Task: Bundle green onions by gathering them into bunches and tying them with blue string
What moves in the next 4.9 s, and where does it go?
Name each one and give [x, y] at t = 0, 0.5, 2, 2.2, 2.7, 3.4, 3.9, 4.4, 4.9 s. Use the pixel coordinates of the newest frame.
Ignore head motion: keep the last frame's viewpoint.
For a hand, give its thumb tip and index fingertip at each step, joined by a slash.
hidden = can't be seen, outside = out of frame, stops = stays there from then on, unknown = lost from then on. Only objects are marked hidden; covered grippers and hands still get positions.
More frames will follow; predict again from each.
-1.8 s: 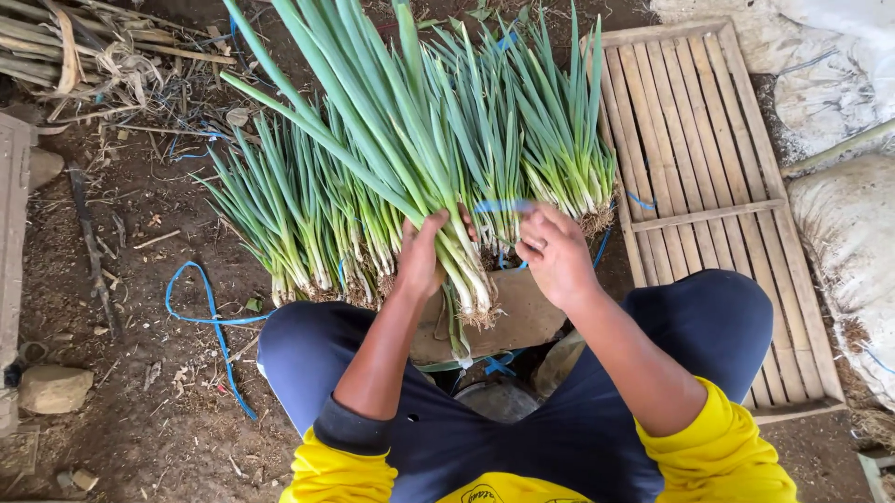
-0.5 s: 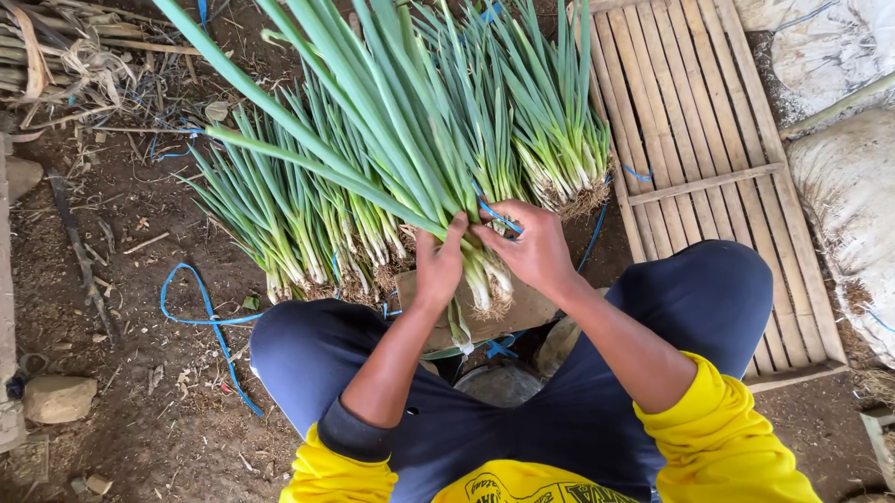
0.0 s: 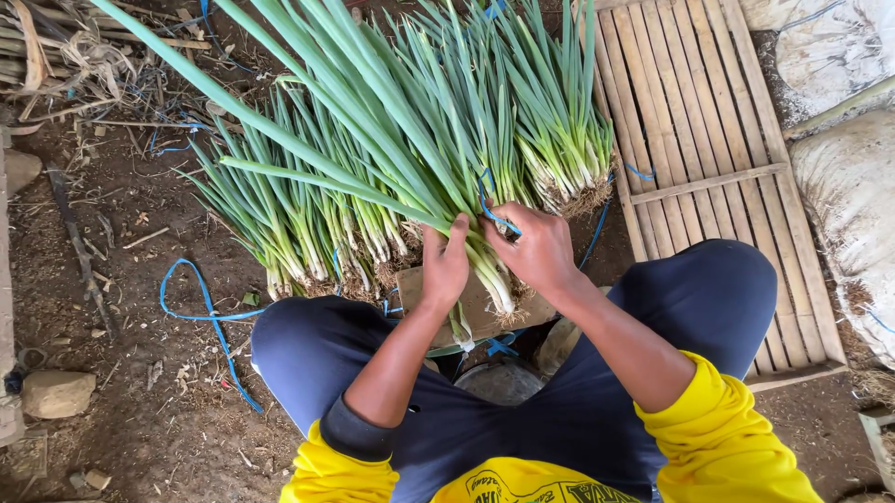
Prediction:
bunch of long green onions: [392, 156] [402, 156] [376, 159] [373, 159] [366, 160] [346, 168] [274, 175] [288, 165] [248, 159]
short blue string: [498, 219] [492, 220] [498, 227] [498, 229] [499, 227] [493, 230] [532, 177] [509, 198] [509, 232]
left hand: [461, 226]/[444, 200] [460, 205]/[426, 205] [458, 232]/[453, 221] [460, 227]/[440, 199] [466, 227]/[437, 194] [466, 224]/[451, 199] [404, 205]/[397, 179] [386, 197]/[384, 177] [350, 182]/[357, 165]
right hand: [488, 224]/[489, 213] [483, 233]/[485, 218] [471, 247]/[474, 232] [473, 242]/[473, 232] [474, 239]/[475, 234] [489, 234]/[480, 231] [526, 197]/[519, 193] [502, 224]/[500, 222] [503, 245]/[500, 242]

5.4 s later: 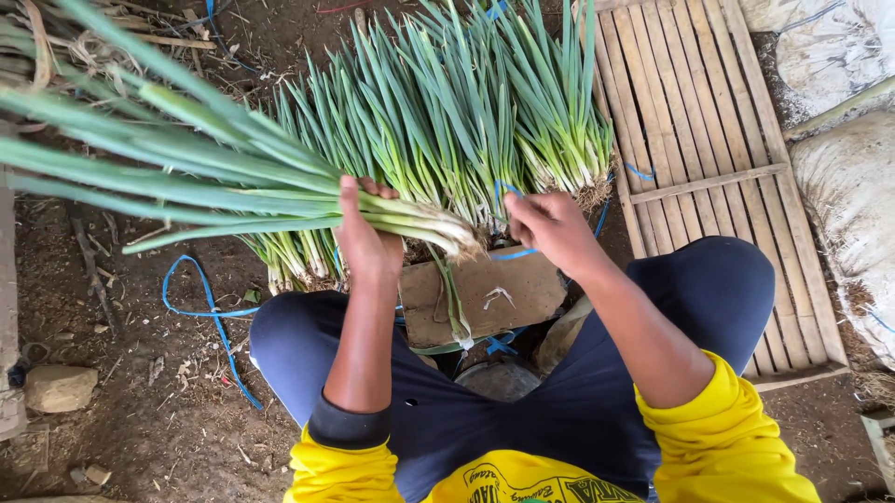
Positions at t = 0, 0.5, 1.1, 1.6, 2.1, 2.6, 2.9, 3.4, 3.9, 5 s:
bunch of long green onions: [238, 175] [335, 153] [346, 152] [343, 156] [347, 156] [366, 153] [356, 147] [349, 146] [284, 172] [381, 144]
short blue string: [512, 198] [502, 217] [500, 218] [502, 218] [502, 219] [477, 230] [483, 230] [475, 240] [494, 236] [490, 226]
left hand: [339, 175]/[362, 183] [437, 209]/[446, 206] [446, 211]/[444, 198] [449, 207]/[449, 191] [439, 214]/[450, 208] [438, 213]/[454, 203] [416, 204]/[437, 204] [406, 194]/[431, 195] [318, 183]/[340, 169] [455, 200]/[411, 176]
right hand: [505, 203]/[510, 234] [468, 241]/[476, 223] [478, 229]/[477, 229] [471, 234]/[474, 226] [483, 224]/[480, 230] [484, 247]/[459, 231] [483, 244]/[472, 251] [470, 249]/[476, 252] [491, 251]/[501, 276] [463, 254]/[470, 225]

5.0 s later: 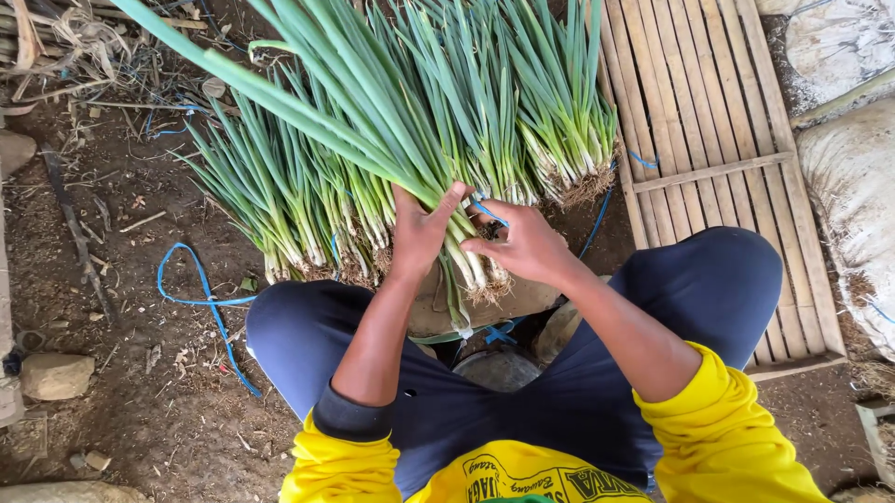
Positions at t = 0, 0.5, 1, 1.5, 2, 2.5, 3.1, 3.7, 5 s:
bunch of long green onions: [380, 129] [408, 133] [396, 127] [402, 139] [398, 144] [400, 144] [398, 142] [390, 143] [352, 140]
short blue string: [492, 215] [500, 207] [506, 194] [506, 202] [508, 201] [502, 205] [489, 203] [489, 213] [489, 223]
left hand: [456, 188]/[411, 162] [454, 191]/[397, 187] [448, 191]/[389, 190] [456, 208]/[434, 177] [469, 205]/[462, 183] [471, 200]/[461, 175] [464, 204]/[440, 182] [464, 200]/[434, 175] [429, 181]/[365, 195]
right hand: [465, 244]/[472, 214] [496, 212]/[481, 203] [479, 212]/[483, 195] [475, 215]/[484, 205] [479, 214]/[489, 208] [482, 217]/[491, 214] [481, 211]/[485, 211] [476, 219]/[482, 214] [472, 246]/[485, 243]

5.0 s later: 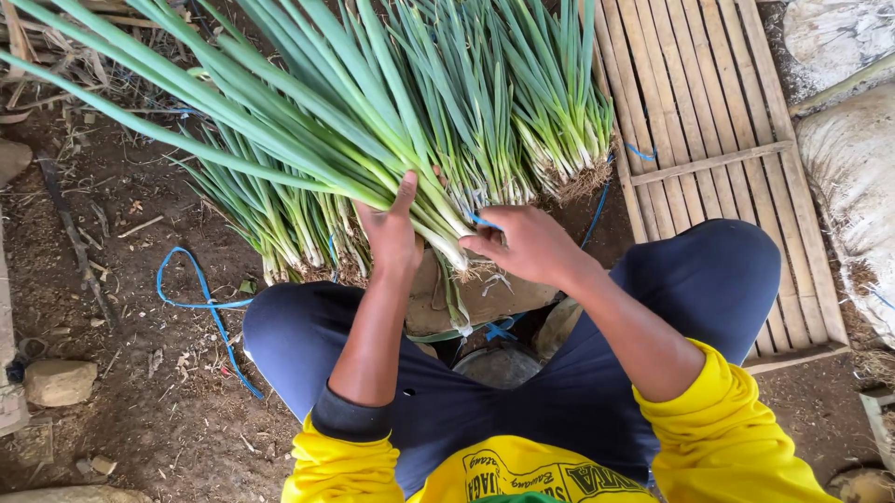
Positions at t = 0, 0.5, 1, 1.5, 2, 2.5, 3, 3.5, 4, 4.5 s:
bunch of long green onions: [343, 140] [301, 128] [347, 129] [389, 136] [383, 142] [375, 135] [379, 133] [344, 136] [331, 130] [396, 131]
short blue string: [482, 221] [489, 239] [517, 189] [504, 198] [503, 203] [496, 198] [494, 213] [479, 239] [517, 206] [482, 228]
left hand: [422, 179]/[359, 195] [377, 152]/[327, 170] [413, 163]/[365, 166] [440, 189]/[393, 197] [444, 213]/[409, 187] [431, 201]/[379, 212] [438, 186]/[391, 198] [391, 157]/[358, 180] [397, 165]/[345, 170] [423, 185]/[400, 178]
right hand: [466, 244]/[479, 241] [495, 259]/[497, 266] [539, 152]/[538, 163] [465, 222]/[477, 207] [474, 212]/[475, 208] [483, 208]/[476, 205] [469, 223]/[467, 216] [475, 255]/[483, 252] [535, 177]/[546, 170] [454, 259]/[472, 232]

